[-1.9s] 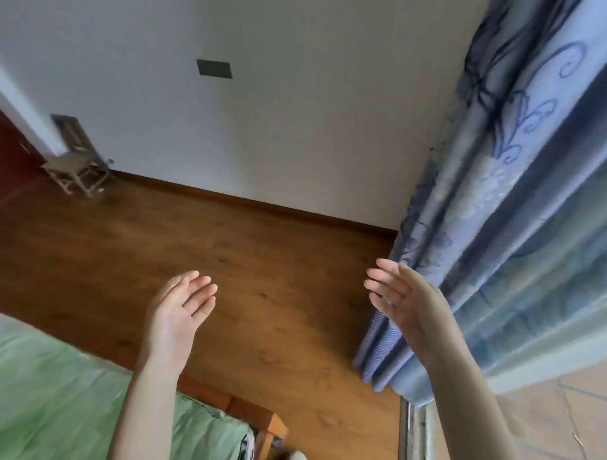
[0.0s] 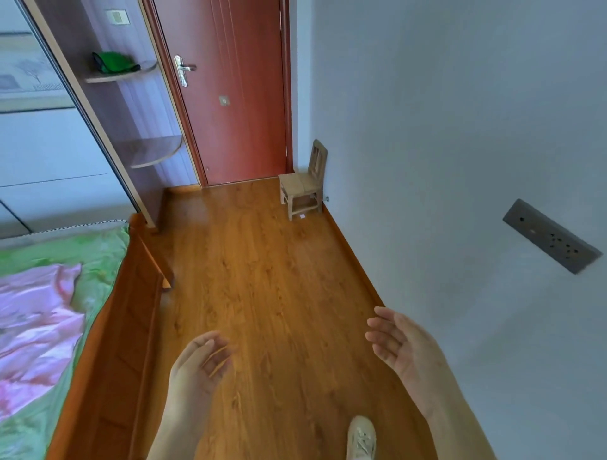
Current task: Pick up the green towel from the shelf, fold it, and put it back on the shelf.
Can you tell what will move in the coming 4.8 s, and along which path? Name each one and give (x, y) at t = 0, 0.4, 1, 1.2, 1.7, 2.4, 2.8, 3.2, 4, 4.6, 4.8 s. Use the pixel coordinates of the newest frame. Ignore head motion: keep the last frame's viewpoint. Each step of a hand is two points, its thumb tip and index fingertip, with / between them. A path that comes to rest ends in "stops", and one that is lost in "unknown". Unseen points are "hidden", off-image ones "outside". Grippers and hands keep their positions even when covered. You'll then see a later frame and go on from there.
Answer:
left hand: (211, 338)/(222, 332) (264, 231)/(271, 227) (265, 164)/(265, 167) (261, 142)/(265, 140) (256, 128)/(258, 125) (235, 114)/(236, 111) (208, 98)/(209, 94) (190, 97)/(189, 95) (142, 69)/(142, 65) (122, 70)/(107, 59) (123, 66)/(104, 61)
right hand: (389, 313)/(372, 312) (391, 190)/(378, 191) (346, 138)/(338, 140) (331, 118)/(323, 119) (306, 96)/(302, 103) (265, 88)/(263, 90) (238, 78)/(235, 79) (214, 76)/(211, 79) (147, 55)/(145, 55) (127, 70)/(117, 58) (126, 70)/(114, 59)

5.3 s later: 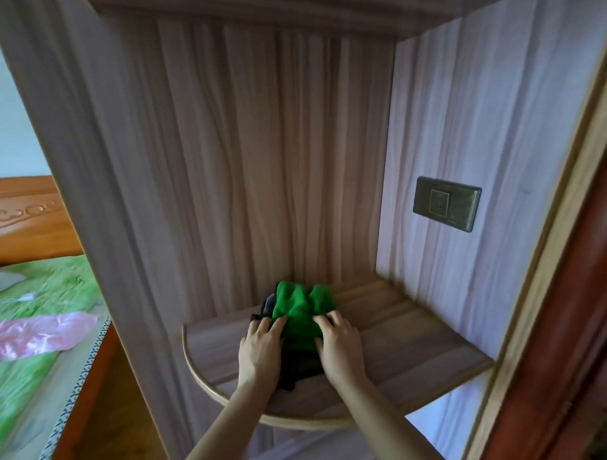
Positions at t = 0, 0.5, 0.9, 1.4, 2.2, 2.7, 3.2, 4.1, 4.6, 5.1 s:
green and gray towel: (301, 322) (302, 368) outside outside hidden hidden hidden outside outside outside
left hand: (284, 333)/(285, 313) (272, 403)/(285, 385) outside outside unknown
right hand: (315, 354)/(311, 328) (344, 434)/(329, 416) outside outside unknown

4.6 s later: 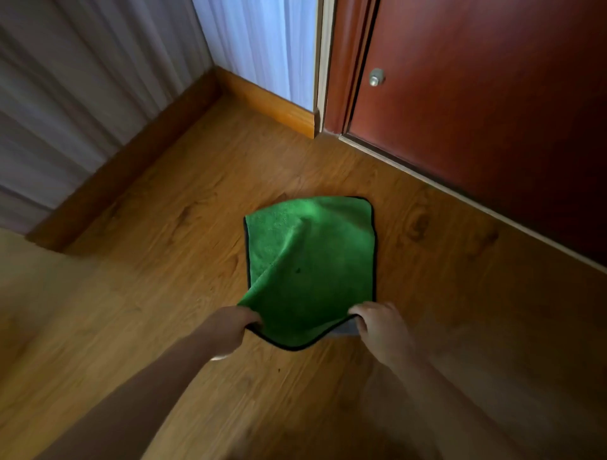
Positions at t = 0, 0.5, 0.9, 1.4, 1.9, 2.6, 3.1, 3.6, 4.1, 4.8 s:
green and gray towel: (308, 270) (306, 261) (308, 231) (308, 228) (310, 232) (316, 213) (310, 246) (314, 233) (316, 187) (320, 253)
left hand: (243, 317)/(267, 314) (249, 262)/(258, 257) (250, 201)/(238, 177) (291, 266)/(288, 230) (243, 262)/(262, 226) (236, 231)/(262, 205) (267, 241)/(269, 214) (306, 250)/(291, 228) (309, 203)/(300, 173) (305, 265)/(292, 246)
right hand: (355, 310)/(343, 302) (359, 272)/(355, 267) (361, 201)/(380, 167) (330, 267)/(322, 238) (358, 261)/(343, 240) (377, 235)/(360, 213) (353, 253)/(349, 225) (322, 250)/(327, 229) (324, 204)/(327, 179) (331, 278)/(335, 247)

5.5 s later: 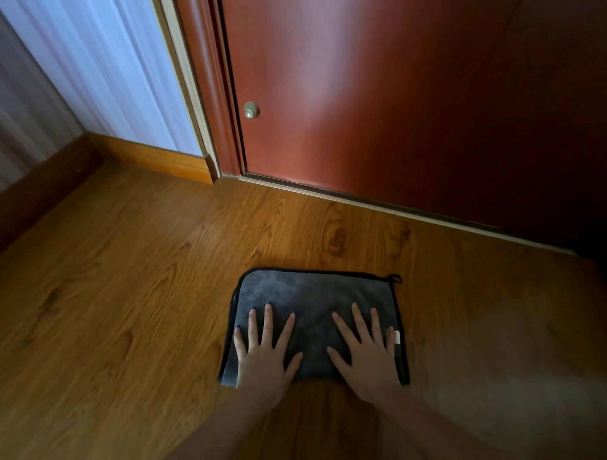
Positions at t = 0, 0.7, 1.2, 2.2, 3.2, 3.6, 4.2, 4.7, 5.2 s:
green and gray towel: (315, 325) (337, 271) (341, 276) (205, 399) (116, 275) (112, 249) (132, 295) (182, 369) (163, 294)
left hand: (296, 342)/(283, 326) (328, 283)/(314, 264) (326, 280)/(312, 266) (192, 442)/(188, 392) (109, 299)/(91, 269) (109, 268)/(87, 244) (115, 322)/(105, 293) (160, 411)/(149, 378) (150, 315)/(141, 280)
right hand: (328, 342)/(337, 315) (352, 291)/(352, 261) (356, 305)/(361, 272) outside/(218, 434) (136, 298)/(135, 276) (130, 267)/(122, 242) (153, 314)/(156, 281) (207, 417)/(202, 374) (183, 315)/(188, 306)

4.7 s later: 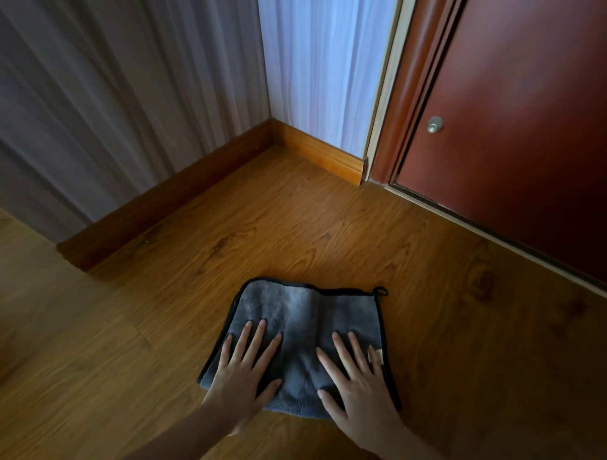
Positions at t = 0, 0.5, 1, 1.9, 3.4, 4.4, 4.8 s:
green and gray towel: (303, 346) (302, 273) (302, 203) (318, 259) outside (298, 336) (278, 327)
left hand: (281, 375)/(273, 340) (293, 288)/(288, 254) (295, 217)/(290, 194) (302, 268)/(299, 239) outside (286, 355)/(270, 317) (262, 364)/(254, 322)
right hand: (317, 402)/(318, 359) (315, 298)/(315, 291) (307, 221)/(304, 203) (330, 289)/(334, 262) outside (315, 383)/(321, 339) (275, 374)/(283, 334)

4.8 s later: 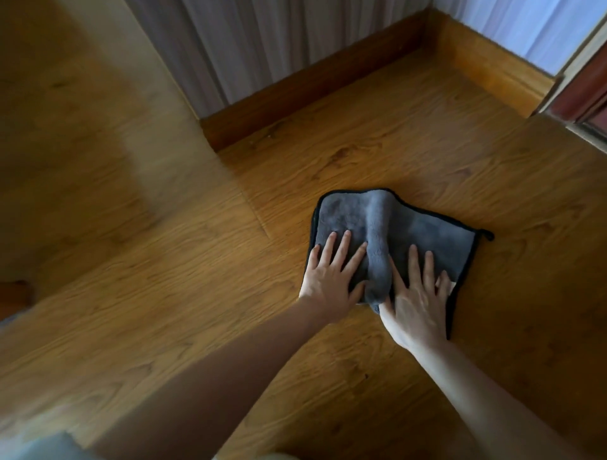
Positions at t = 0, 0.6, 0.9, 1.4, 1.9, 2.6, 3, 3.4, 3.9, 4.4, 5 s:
green and gray towel: (389, 252) (209, 276) (218, 295) (249, 295) (251, 289) (250, 317) (245, 344) (227, 385) (255, 426) outside (288, 377)
left hand: (367, 280)/(365, 240) (205, 314)/(186, 290) (206, 331)/(193, 308) (239, 349)/(236, 298) (248, 342)/(242, 297) (200, 355)/(211, 315) (202, 352)/(209, 310) (208, 375)/(206, 323) (224, 443)/(235, 383) outside (255, 402)/(258, 343)
right hand: (376, 294)/(388, 261) (213, 316)/(199, 279) (239, 331)/(224, 305) (274, 319)/(257, 288) (286, 316)/(272, 282) (282, 355)/(275, 314) (262, 398)/(266, 355) (223, 456)/(232, 407) outside outside (288, 419)/(310, 370)

